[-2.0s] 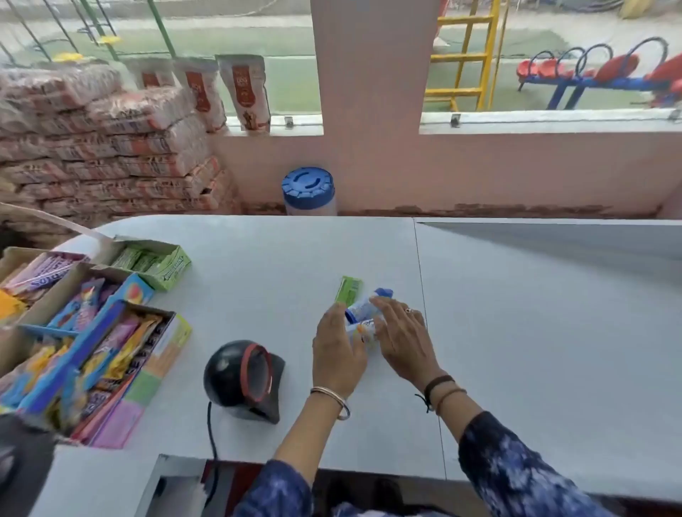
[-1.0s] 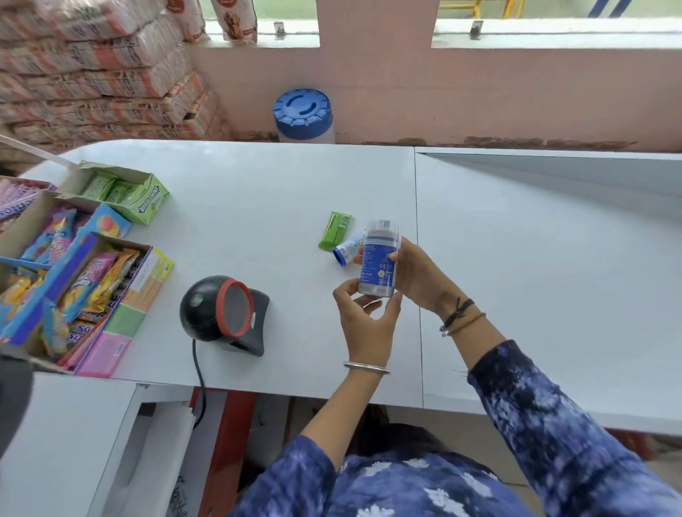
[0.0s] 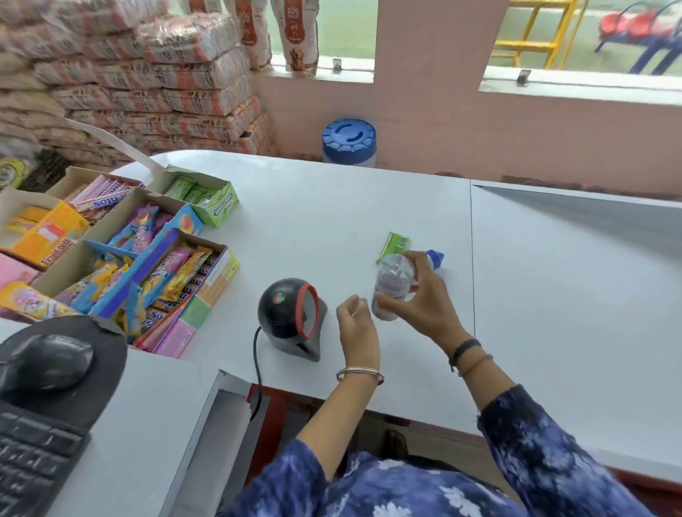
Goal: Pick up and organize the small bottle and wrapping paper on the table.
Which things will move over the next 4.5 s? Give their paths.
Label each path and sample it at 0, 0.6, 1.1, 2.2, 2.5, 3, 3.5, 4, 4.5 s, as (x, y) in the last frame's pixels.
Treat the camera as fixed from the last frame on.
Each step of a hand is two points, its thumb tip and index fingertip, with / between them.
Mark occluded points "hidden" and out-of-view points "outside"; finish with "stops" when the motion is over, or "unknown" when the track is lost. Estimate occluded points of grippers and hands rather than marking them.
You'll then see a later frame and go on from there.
clear plastic bottle with blue label: (392, 286) (447, 278) stops
small bottle with pointed blue cap: (432, 260) (414, 268) (419, 278) (413, 232) (441, 234) stops
small green wrapped packet: (392, 247) (392, 247) (392, 247) (392, 247) (397, 241) (394, 241) (413, 258) (332, 307) (413, 310)
left hand: (365, 302)/(362, 296) (413, 292)/(396, 283) (431, 304)/(399, 297) (383, 275)/(379, 270) (393, 240)/(382, 234) (391, 242)/(394, 238) (406, 264)/(406, 256) (337, 313)/(346, 308) (400, 335)/(414, 308)
right hand: (376, 295)/(397, 261) (429, 289)/(446, 282) (428, 257)/(412, 253) (410, 233)/(415, 209) (443, 237)/(446, 221) (429, 221)/(439, 213) (434, 257)/(435, 255) (338, 327)/(343, 322) (439, 330)/(435, 325)

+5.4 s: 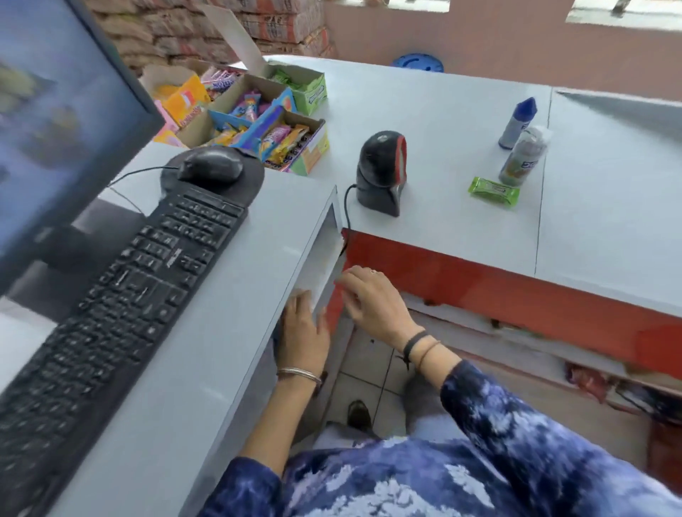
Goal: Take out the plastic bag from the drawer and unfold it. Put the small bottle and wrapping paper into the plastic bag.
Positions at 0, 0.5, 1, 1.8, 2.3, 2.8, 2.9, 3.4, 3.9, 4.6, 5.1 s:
white plastic bag with red logo: hidden (295, 329) (300, 323) (480, 161) outside (488, 57) (489, 62) (496, 37) (518, 27) (518, 43) (516, 44)
right hand: (349, 297)/(337, 285) (313, 327)/(287, 315) (307, 309)/(297, 311) (556, 109)/(538, 118) outside (485, 38)/(506, 41) (495, 32)/(511, 37) (536, 14)/(527, 12) outside (516, 43)/(533, 29) (531, 55)/(545, 43)

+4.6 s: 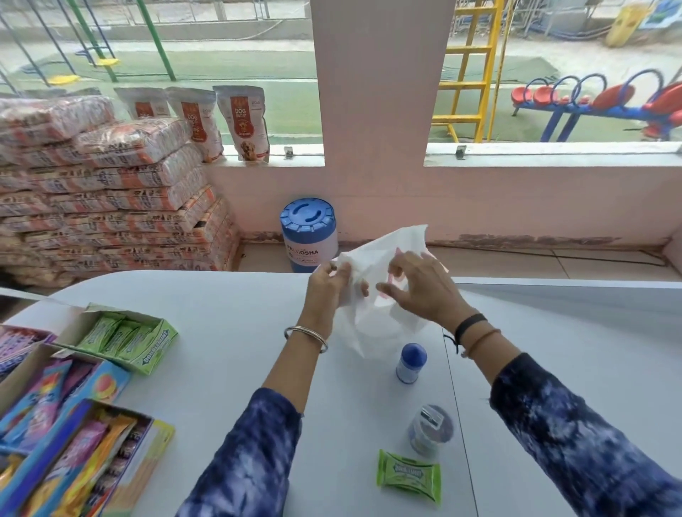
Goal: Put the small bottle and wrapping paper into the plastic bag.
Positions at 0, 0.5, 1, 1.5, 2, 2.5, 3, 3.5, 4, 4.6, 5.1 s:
clear plastic bottle with blue label: (430, 430) (430, 430) (430, 430) (430, 430) (430, 430) (400, 315) (383, 332) (384, 341) (384, 341) hidden hidden
small bottle with pointed blue cap: (410, 364) (410, 364) (414, 367) (384, 299) (381, 309) (381, 309) (381, 309) (381, 309) (381, 309) hidden hidden
small green wrapped packet: (409, 475) (409, 475) (409, 475) (409, 475) (409, 475) (409, 475) (409, 475) (396, 407) (365, 334) hidden hidden
white plastic bag with red logo: (382, 290) (379, 297) (386, 301) (379, 304) (383, 306) (378, 310) (377, 313) (382, 324) (380, 315) (363, 306) (375, 232)
left hand: (348, 262)/(353, 269) (361, 299)/(358, 288) (360, 299)/(363, 294) (361, 307)/(366, 306) (361, 311)/(367, 303) (358, 316)/(363, 309) (351, 318)/(357, 311) (352, 331)/(358, 325) (354, 324)/(359, 319) (348, 257)/(354, 268) (330, 129)/(326, 138)
right hand: (380, 286)/(393, 266) (400, 311)/(410, 292) (417, 370)/(415, 347) (389, 299)/(392, 290) (411, 430)/(425, 381) (392, 323)/(415, 298) (376, 346)/(396, 318) (393, 417)/(406, 408) (372, 331)/(373, 328) (398, 240)/(399, 241) (430, 136)/(453, 129)

